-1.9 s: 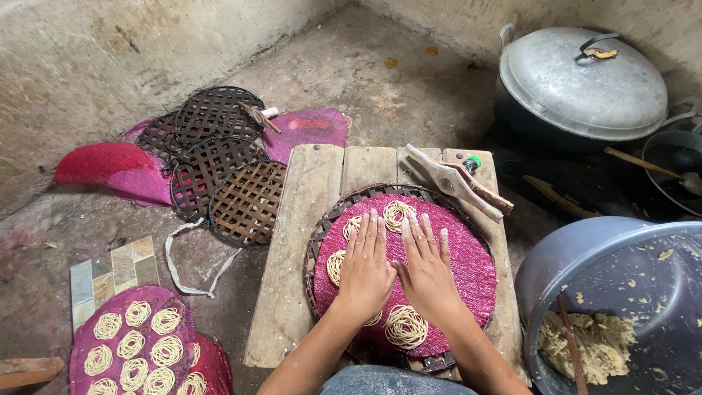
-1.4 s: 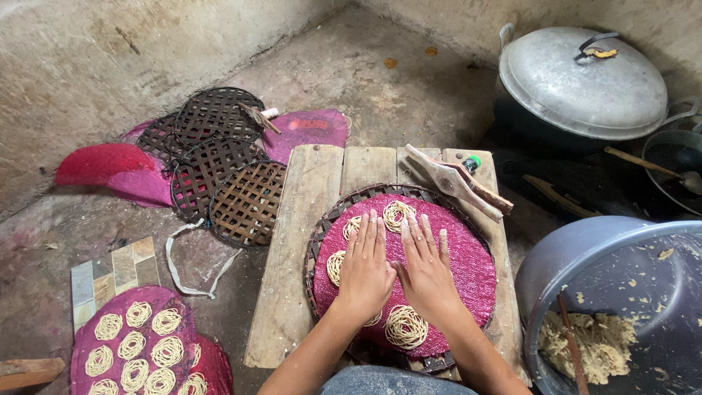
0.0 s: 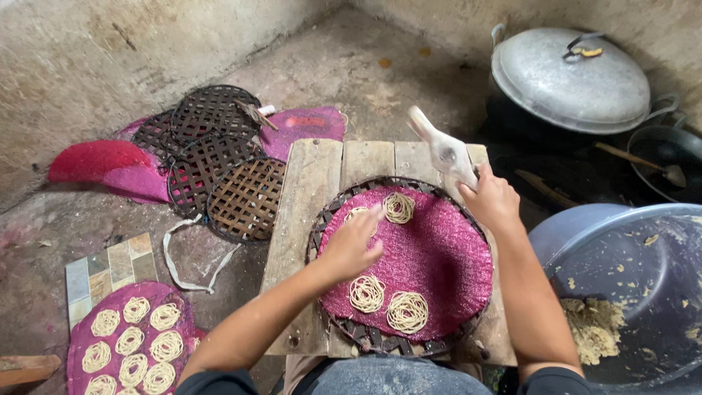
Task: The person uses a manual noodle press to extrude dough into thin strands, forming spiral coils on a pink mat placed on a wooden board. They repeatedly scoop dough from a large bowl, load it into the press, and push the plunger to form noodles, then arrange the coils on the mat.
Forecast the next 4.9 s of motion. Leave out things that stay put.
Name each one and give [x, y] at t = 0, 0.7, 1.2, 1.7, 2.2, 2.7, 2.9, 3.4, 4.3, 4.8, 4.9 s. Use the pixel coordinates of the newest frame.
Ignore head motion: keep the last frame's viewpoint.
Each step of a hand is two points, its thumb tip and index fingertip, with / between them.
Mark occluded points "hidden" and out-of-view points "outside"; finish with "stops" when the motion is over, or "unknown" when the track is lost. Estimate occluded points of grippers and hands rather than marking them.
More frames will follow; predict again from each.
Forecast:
wooden noodle press: [449, 157] [427, 347] [472, 282] [459, 243] [469, 243] [474, 265] [529, 277] [564, 271] [554, 293] [578, 219] [577, 225]
wooden dough spatula: [574, 316] [574, 316] [574, 316] [574, 316] [574, 316] [559, 343] hidden hidden [563, 372] [538, 277] [530, 280]
large blue plastic basin: [631, 296] [631, 296] [631, 296] [631, 296] [631, 296] [631, 296] [631, 296] [631, 296] [631, 296] [642, 285] [640, 286]
left hand: [380, 241]/[383, 207] [417, 337]/[428, 326] [423, 301]/[443, 301] [459, 269]/[456, 228] [462, 266]/[457, 243] [462, 303]/[463, 287] [527, 309]/[532, 289] [556, 292]/[573, 259] [553, 321]/[564, 279] [571, 240]/[591, 209] [569, 248]/[590, 217]
right hand: [456, 185]/[478, 166] [483, 366]/[491, 355] [550, 279]/[554, 260] [522, 282]/[538, 260] [481, 283]/[467, 260] [553, 353]/[561, 339] [562, 369]/[558, 368] [539, 365]/[536, 351] [539, 379]/[551, 366] [522, 293]/[530, 284] [517, 296]/[517, 285]

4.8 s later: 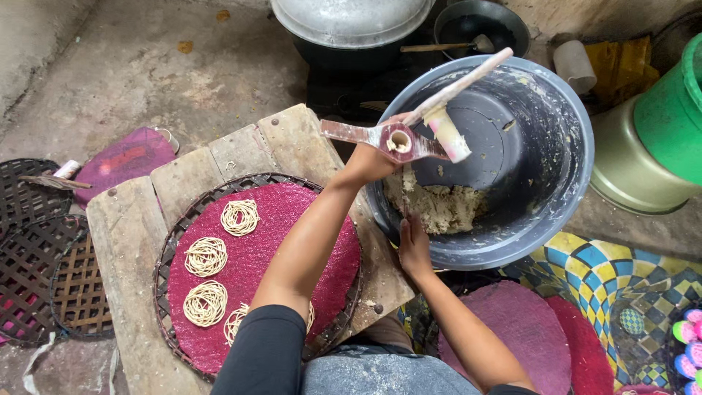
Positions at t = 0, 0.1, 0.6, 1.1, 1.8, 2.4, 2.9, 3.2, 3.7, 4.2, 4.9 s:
wooden noodle press: [408, 134] [408, 142] [400, 159] [362, 184] [282, 228] [275, 234] [244, 204] [258, 197] [319, 230] [285, 313] [268, 248]
wooden dough spatula: [408, 200] [405, 205] [437, 226] [466, 222] [331, 225] [300, 248] [307, 245] [318, 236] [347, 239] [392, 245] [392, 245]
left hand: [414, 154]/[414, 119] [414, 164]/[416, 127] [401, 178]/[407, 142] [378, 206]/[360, 150] [301, 256]/[285, 226] [291, 253]/[266, 209] [259, 217]/[237, 194] [273, 209]/[245, 187] [327, 270]/[331, 259] [305, 325]/[289, 300] [168, 323]/[171, 214]
right hand: [407, 218]/[411, 205] [406, 222]/[404, 210] [447, 250]/[447, 234] [495, 243]/[473, 227] [371, 226]/[344, 212] [333, 241]/[312, 227] [329, 257]/[309, 234] [338, 253]/[323, 232] [407, 204]/[426, 163] [315, 293]/[293, 295] [335, 224]/[332, 270]

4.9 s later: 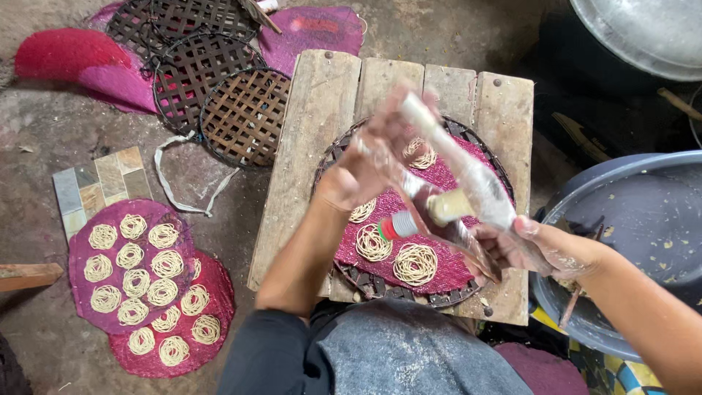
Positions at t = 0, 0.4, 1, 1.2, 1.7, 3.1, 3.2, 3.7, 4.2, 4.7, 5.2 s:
wooden noodle press: [455, 197] [442, 182] [428, 175] [439, 177] [442, 170] [459, 167] [469, 164] [473, 154] [477, 150] [489, 176] [459, 206]
left hand: [367, 204]/[419, 114] [357, 124]/[366, 119] [345, 112]/[356, 116] [358, 120]/[369, 122] [381, 149]/[402, 175] [385, 103]/[401, 111] [392, 103]/[407, 111] [396, 94]/[413, 101] [426, 125]/[439, 149] [405, 122]/[438, 123] [383, 130]/[403, 152]
right hand: [519, 218]/[461, 248] [480, 202]/[470, 216] [458, 194]/[460, 227] [468, 194]/[477, 228] [473, 194]/[472, 210] [486, 185]/[489, 222] [493, 184]/[494, 206] [497, 173]/[500, 191] [506, 172]/[503, 168] [522, 199]/[499, 220] [489, 225]/[477, 239]

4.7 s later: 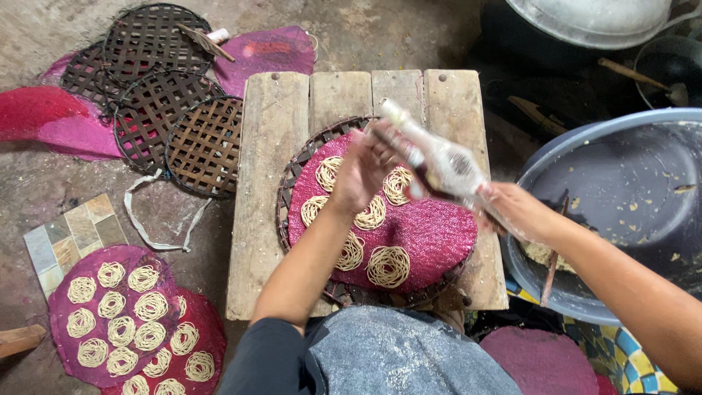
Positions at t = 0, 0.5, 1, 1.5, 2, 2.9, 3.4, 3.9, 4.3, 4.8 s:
wooden noodle press: [450, 168] [426, 202] [427, 200] [449, 189] [470, 172] [482, 201] [482, 195] [491, 189] [519, 184] [559, 230]
left hand: [356, 130]/[391, 126] [341, 140]/[364, 159] [344, 143]/[364, 159] [385, 154]/[418, 176] [399, 196]/[401, 175] [397, 140]/[413, 161] [400, 137]/[414, 154] [435, 168]/[455, 188] [406, 210]/[417, 182] [307, 263]/[281, 250]
right hand: [486, 186]/[471, 209] [457, 217]/[451, 231] [454, 212]/[454, 225] [480, 206]/[472, 206] [494, 198]/[480, 204] [509, 215]/[510, 217] [512, 207]/[517, 212] [525, 210]/[523, 223] [548, 222]/[514, 226] [539, 273]/[535, 231]

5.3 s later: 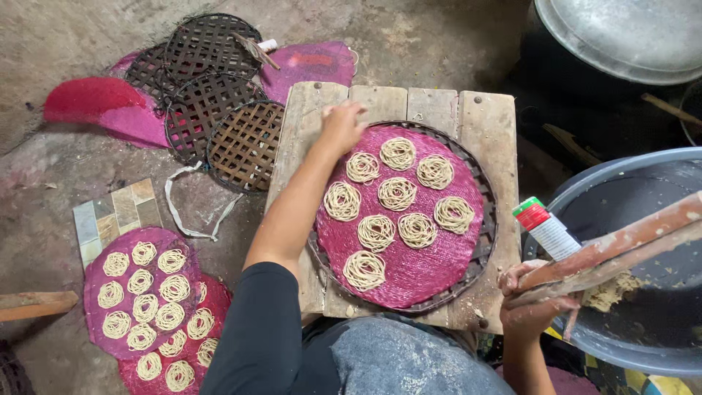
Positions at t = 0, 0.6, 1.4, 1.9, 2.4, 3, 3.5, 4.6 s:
wooden noodle press: [598, 258] [434, 352] [568, 264] [556, 192] [568, 184] [539, 171] [477, 223] [394, 213]
wooden dough spatula: [573, 316] [573, 316] [573, 316] [620, 287] [584, 270] [588, 283] [595, 286] [482, 240]
left hand: [373, 123]/[375, 107] [441, 345]/[448, 334] [513, 271]/[518, 278] [542, 222]/[546, 210] [568, 212]/[567, 207] [538, 201]/[536, 187] [488, 251]/[502, 217] [416, 239]/[411, 201]
right hand: [584, 314]/[526, 266] [493, 376]/[502, 324] [674, 288]/[690, 274] [584, 301]/[595, 292] [548, 285]/[547, 282] [571, 308]/[573, 291] [591, 303]/[577, 289] [517, 253]/[511, 231]

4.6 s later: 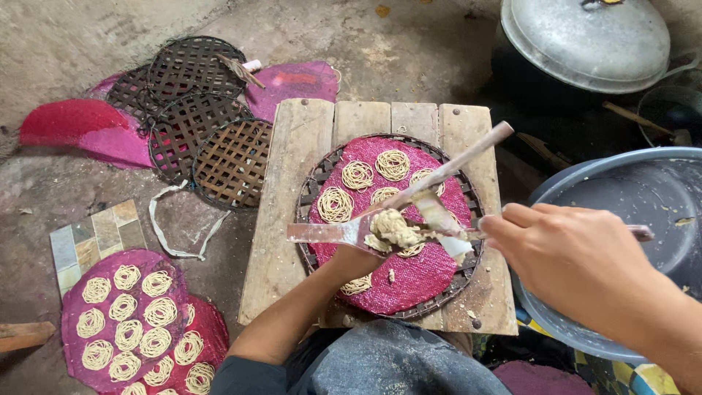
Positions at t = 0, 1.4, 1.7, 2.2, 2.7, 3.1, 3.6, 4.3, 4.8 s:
wooden noodle press: [384, 222] [373, 192] [385, 220] [370, 218] [348, 198] [364, 191] [341, 187] [335, 198] [459, 271]
wooden dough spatula: [472, 234] [441, 228] [456, 233] [435, 226] [403, 206] [423, 216] [433, 291] [575, 288] [561, 300]
left hand: [407, 246]/[400, 210] [376, 202]/[362, 171] [403, 243]/[396, 193] [381, 240]/[380, 198] [364, 214]/[355, 182] [376, 209]/[367, 177] [356, 205]/[327, 158] [354, 219]/[346, 200] [423, 308]/[437, 272]
right hand: [503, 252]/[497, 231] [457, 237]/[450, 220] [418, 239]/[419, 226] [456, 232]/[432, 212] [438, 226]/[423, 199] [430, 246]/[421, 227] [460, 315]/[445, 284] [582, 319]/[588, 293] [547, 262]/[538, 189]

